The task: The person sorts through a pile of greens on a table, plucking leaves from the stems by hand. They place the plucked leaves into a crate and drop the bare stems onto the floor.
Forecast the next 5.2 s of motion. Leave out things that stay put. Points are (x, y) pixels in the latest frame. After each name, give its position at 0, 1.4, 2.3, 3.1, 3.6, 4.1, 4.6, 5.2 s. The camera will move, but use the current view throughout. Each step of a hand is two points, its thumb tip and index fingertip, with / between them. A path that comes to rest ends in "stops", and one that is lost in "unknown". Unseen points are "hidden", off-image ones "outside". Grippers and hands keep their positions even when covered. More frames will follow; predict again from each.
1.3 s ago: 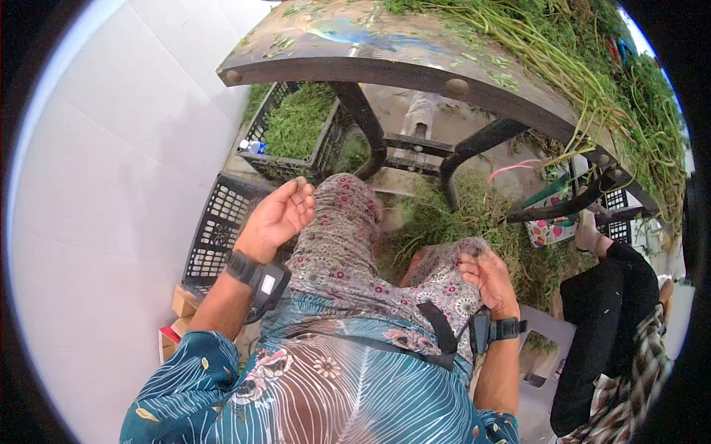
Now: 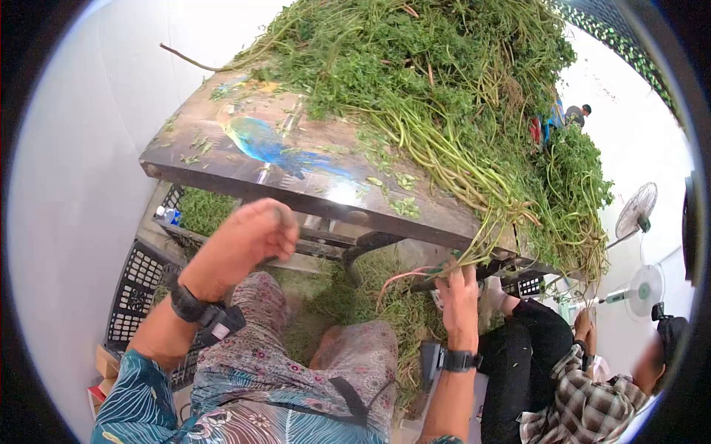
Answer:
branched green sprig with pinkish base: (472, 251) (282, 152) (366, 252) (366, 321) (375, 279) (393, 296) (406, 294) (397, 297)
left hand: (279, 214)/(289, 227) (261, 189)/(278, 198) (341, 334)/(349, 332) (318, 317)/(316, 322) (339, 347)/(336, 349) (332, 335)/(329, 339) (287, 262)/(297, 266) (334, 298)/(346, 299)
right hand: (455, 266)/(453, 258) (493, 195)/(501, 178) (354, 296)/(338, 283) (433, 298)/(423, 294) (379, 307)/(359, 298) (374, 304)/(358, 304) (373, 313)/(364, 313) (376, 312)/(371, 316)

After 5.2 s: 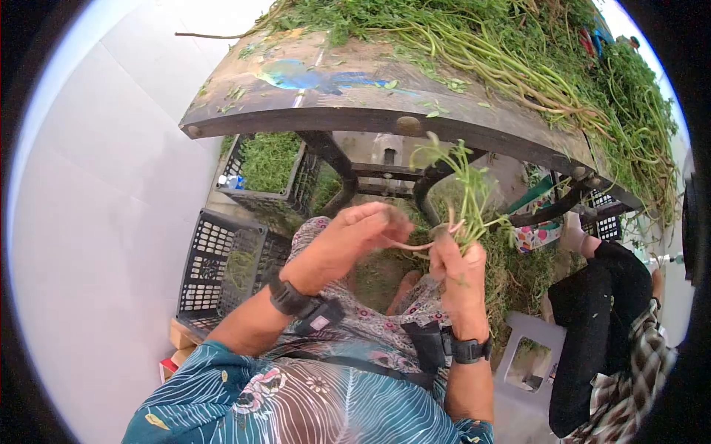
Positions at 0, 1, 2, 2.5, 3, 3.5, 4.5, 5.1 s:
branched green sprig with pinkish base: (467, 220) (512, 244) (497, 244) (455, 231) (436, 240) (405, 254) (411, 259) (402, 260)
left hand: (389, 217)/(405, 220) (386, 249)/(397, 253) (364, 253)/(364, 264) (242, 262)/(246, 252) (427, 285)/(432, 296) (389, 277)/(393, 285) (377, 291)/(375, 290) (374, 290)/(371, 293)
right hand: (440, 232)/(435, 239) (498, 246)/(491, 246) (475, 248)/(466, 240) (436, 246)/(419, 246) (425, 260)/(410, 255) (534, 249)/(527, 243) (451, 254)/(448, 252) (455, 269)/(454, 264)

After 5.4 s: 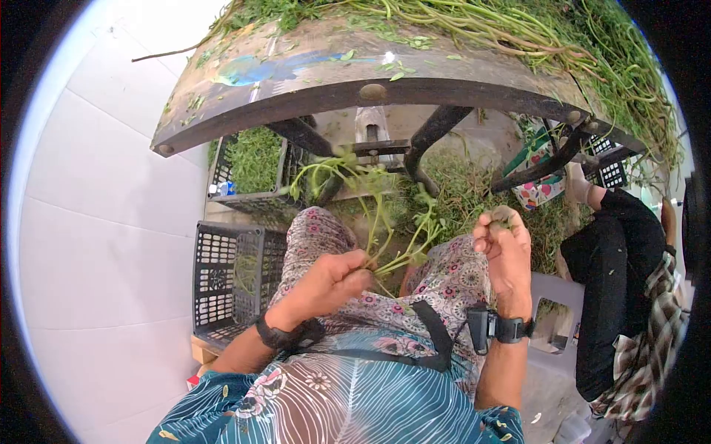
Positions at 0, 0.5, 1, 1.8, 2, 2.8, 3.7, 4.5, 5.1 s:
branched green sprig with pinkish base: (393, 239) (395, 240) (395, 240) (392, 241) (389, 241) (385, 241) (383, 245) (382, 246) (403, 255)
handful of small green leaves: (499, 225) hidden hidden hidden hidden hidden (483, 260) hidden hidden
left hand: (369, 276)/(367, 278) (371, 279)/(364, 276) (371, 280)/(365, 277) (369, 274)/(361, 273) (368, 274)/(360, 274) (372, 269)/(367, 279) (366, 282)/(357, 289) (366, 277)/(362, 288) (379, 294)/(368, 303)
right hand: (495, 220)/(494, 214) (433, 262)/(429, 246) (431, 263)/(425, 247) (434, 267)/(431, 256) (438, 264)/(437, 259) (422, 272)/(417, 259) (486, 232)/(483, 239) (443, 261)/(440, 249) (452, 255)/(447, 249)

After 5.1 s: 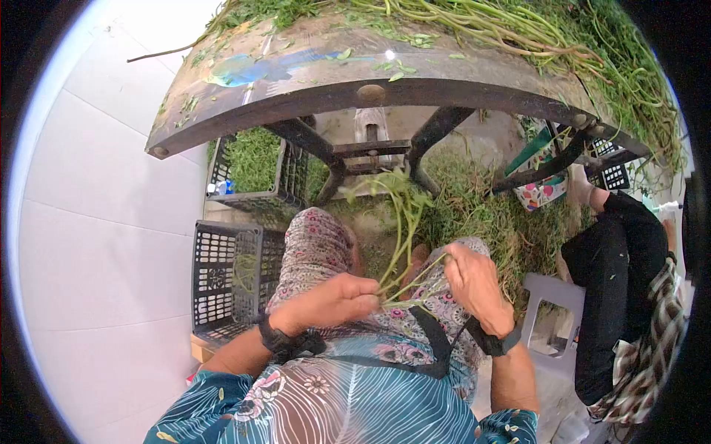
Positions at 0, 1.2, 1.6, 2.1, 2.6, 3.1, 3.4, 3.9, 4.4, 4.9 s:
branched green sprig with pinkish base: (402, 261) (410, 255) (413, 257) (415, 263) (395, 217) (397, 239) (394, 254) (399, 264) (393, 263) (402, 280)
handful of small green leaves: hidden hidden hidden hidden hidden (443, 255) (427, 271) (446, 276) (463, 279) (488, 277)
left hand: (377, 302)/(366, 310) (379, 285)/(364, 295) (383, 287)/(368, 299) (376, 283)/(363, 293) (366, 236)/(374, 247) (371, 248)/(377, 261) (376, 251)/(388, 258) (385, 262)/(391, 264) (373, 259)/(381, 260) (381, 273)/(390, 275)
right hand: (452, 261)/(447, 254) (442, 238)/(447, 234) (442, 237)/(444, 233) (467, 224)/(466, 216) (464, 236)/(458, 227) (429, 256)/(424, 245) (416, 272)/(411, 258) (427, 260)/(424, 250) (456, 257)/(447, 251) (442, 260)/(435, 253)

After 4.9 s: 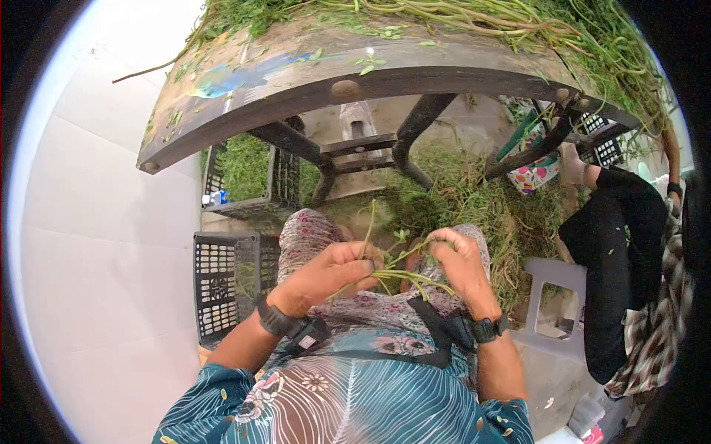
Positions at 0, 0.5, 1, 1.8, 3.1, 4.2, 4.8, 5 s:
branched green sprig with pinkish base: (394, 272) (393, 241) (400, 252) (387, 268) (369, 223) (230, 284) stops
handful of small green leaves: (482, 262) (509, 258) (446, 251) (502, 246) (482, 256) (402, 254) (341, 284) (348, 285)
left hand: (371, 266)/(382, 267) (375, 244)/(383, 248) (385, 256)/(387, 267) (383, 270)/(393, 274) (326, 236)/(337, 238) (196, 272)/(189, 259) (336, 273)/(339, 263) (332, 278)/(340, 275)
right hand: (434, 248)/(426, 242) (510, 238)/(509, 226) (431, 253)/(431, 240) (505, 226)/(499, 216) (484, 230)/(485, 211) (419, 221)/(415, 205) (362, 266)/(352, 263) (362, 263)/(352, 255)

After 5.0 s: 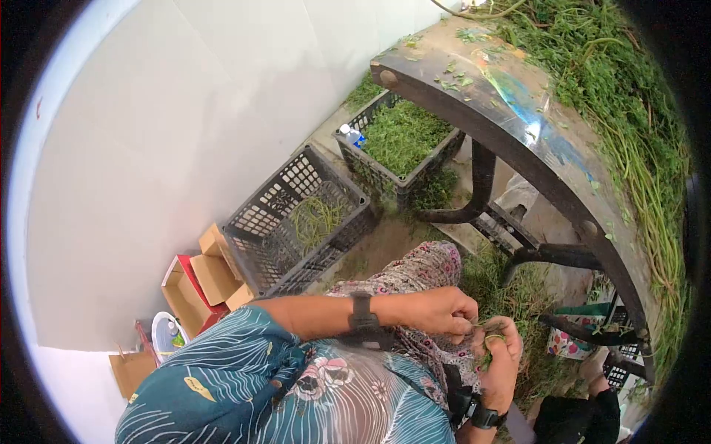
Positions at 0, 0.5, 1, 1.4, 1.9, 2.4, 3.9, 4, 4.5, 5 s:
handful of small green leaves: (487, 351) (507, 323) (519, 342) (461, 308) (402, 136) (402, 136) hidden hidden hidden hidden
left hand: (468, 330)/(467, 329) (466, 350)/(463, 350) (462, 286)/(468, 290) (470, 289)/(479, 297) (404, 149)/(410, 159) (420, 247)/(429, 259) (498, 81)/(506, 77) (506, 83)/(514, 81) (521, 88)/(527, 81) (526, 100)/(528, 90)
right hand: (491, 336)/(488, 324) (506, 322)/(510, 310) (531, 329)/(528, 326) (471, 313)/(478, 291) (498, 331)/(500, 319) (563, 379)/(556, 359) (624, 202)/(625, 196) (624, 205)/(626, 199) (627, 198)/(628, 193) (624, 169)/(622, 180)

